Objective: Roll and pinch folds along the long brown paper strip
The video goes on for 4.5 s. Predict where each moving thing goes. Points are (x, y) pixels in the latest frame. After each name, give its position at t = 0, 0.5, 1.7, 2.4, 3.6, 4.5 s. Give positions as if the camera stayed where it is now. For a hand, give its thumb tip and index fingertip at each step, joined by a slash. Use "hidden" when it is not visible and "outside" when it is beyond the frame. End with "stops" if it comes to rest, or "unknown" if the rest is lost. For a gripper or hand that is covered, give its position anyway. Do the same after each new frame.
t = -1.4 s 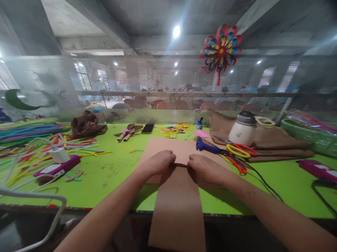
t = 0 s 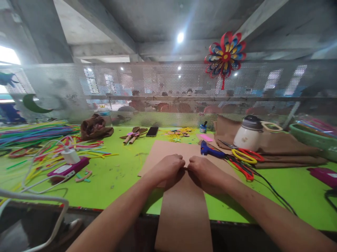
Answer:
long brown paper strip: (185, 209) (184, 209) (184, 210) (184, 210) (207, 206) (187, 209)
left hand: (182, 169)/(180, 170) (183, 170)/(180, 170) (175, 167)/(175, 169) (173, 168)/(176, 168) (187, 163)/(186, 166) (181, 168)/(182, 173)
right hand: (192, 173)/(194, 178) (192, 174)/(193, 175) (197, 176)/(196, 176) (198, 175)/(196, 175) (200, 162)/(199, 164) (197, 170)/(198, 173)

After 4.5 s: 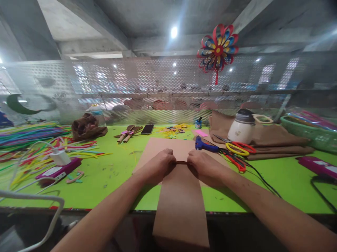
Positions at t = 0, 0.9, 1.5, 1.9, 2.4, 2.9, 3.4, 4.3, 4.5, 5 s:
long brown paper strip: (181, 204) (182, 204) (186, 204) (187, 205) (189, 203) (190, 203) (194, 200) (188, 201) (191, 202) (195, 204)
left hand: (175, 164)/(176, 169) (174, 154)/(170, 163) (179, 161)/(169, 168) (180, 160)/(176, 167) (181, 160)/(181, 164) (182, 159)/(181, 166) (179, 162)/(175, 169) (180, 162)/(177, 167) (181, 161)/(179, 167) (182, 164)/(178, 170)
right hand: (191, 165)/(192, 168) (192, 167)/(191, 168) (190, 161)/(186, 161) (184, 161)/(187, 165) (187, 159)/(188, 159) (184, 160)/(185, 161) (188, 156)/(189, 159) (184, 158)/(188, 166) (184, 160)/(185, 164) (185, 162)/(188, 165)

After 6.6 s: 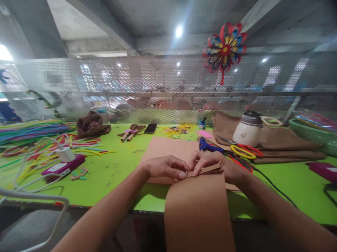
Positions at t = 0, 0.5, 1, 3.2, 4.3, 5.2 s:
long brown paper strip: (198, 217) (202, 211) (208, 224) (183, 214) (184, 216) (185, 222)
left hand: (186, 178)/(189, 179) (181, 153)/(183, 163) (178, 166)/(178, 167) (178, 169)/(176, 171) (173, 168)/(176, 170) (167, 168)/(173, 169)
right hand: (202, 180)/(196, 179) (192, 169)/(194, 176) (192, 172)/(193, 175) unknown

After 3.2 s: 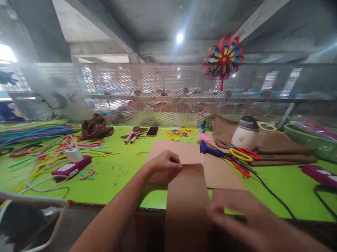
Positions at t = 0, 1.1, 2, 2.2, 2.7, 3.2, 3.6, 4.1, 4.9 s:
long brown paper strip: (187, 211) (188, 214) (189, 219) (189, 219) (189, 219) (189, 219) (190, 219) (190, 218) (193, 211)
left hand: (182, 170)/(179, 171) (177, 170)/(179, 171) (171, 169)/(176, 171) (172, 170)/(174, 170) (170, 170)/(171, 170) (169, 169)/(171, 171) (171, 169)/(172, 172) (169, 163)/(173, 163) (186, 163)/(180, 171)

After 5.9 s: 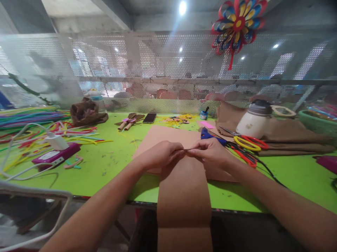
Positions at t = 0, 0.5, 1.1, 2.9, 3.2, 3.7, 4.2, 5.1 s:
long brown paper strip: (184, 203) (186, 202) (191, 202) (203, 202) (203, 199) (200, 197) (200, 197) (200, 192)
left hand: (184, 153)/(182, 157) (184, 151)/(180, 156) (184, 151)/(179, 157) (181, 150)/(174, 158) (179, 146)/(170, 156) (176, 145)/(170, 152) (175, 144)/(170, 150) (187, 155)/(184, 162)
right hand: (188, 154)/(191, 156) (191, 150)/(191, 154) (191, 149)/(189, 151) (196, 144)/(195, 148) (197, 140)/(199, 145) (198, 139)/(199, 145) (197, 137)/(198, 144) (194, 160)/(187, 154)

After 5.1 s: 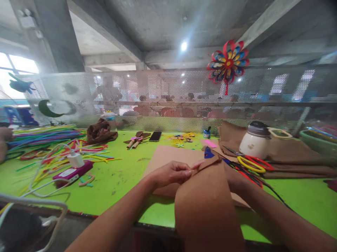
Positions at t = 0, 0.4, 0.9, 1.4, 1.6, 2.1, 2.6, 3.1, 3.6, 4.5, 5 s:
long brown paper strip: (207, 213) (192, 215) (194, 224) (185, 215) (187, 214) (189, 225) (192, 227) (192, 230) (193, 228) (191, 228) (192, 222)
left hand: (193, 174)/(191, 181) (191, 178)/(192, 181) (189, 180)/(187, 182) (176, 175)/(179, 174) (177, 177)/(180, 175) (178, 175)/(180, 176) (172, 175)/(177, 175) (182, 176)/(179, 177) (172, 177)/(179, 175) (171, 172)/(174, 173) unknown
right hand: (200, 179)/(193, 173) (198, 171)/(195, 177) (193, 180)/(197, 185) (190, 177)/(189, 179) (189, 175)/(187, 177) (188, 175)/(187, 177) (196, 175)/(194, 179) (188, 175)/(188, 178) (197, 180)/(198, 183) (199, 179)/(199, 181) (197, 175)/(197, 178)

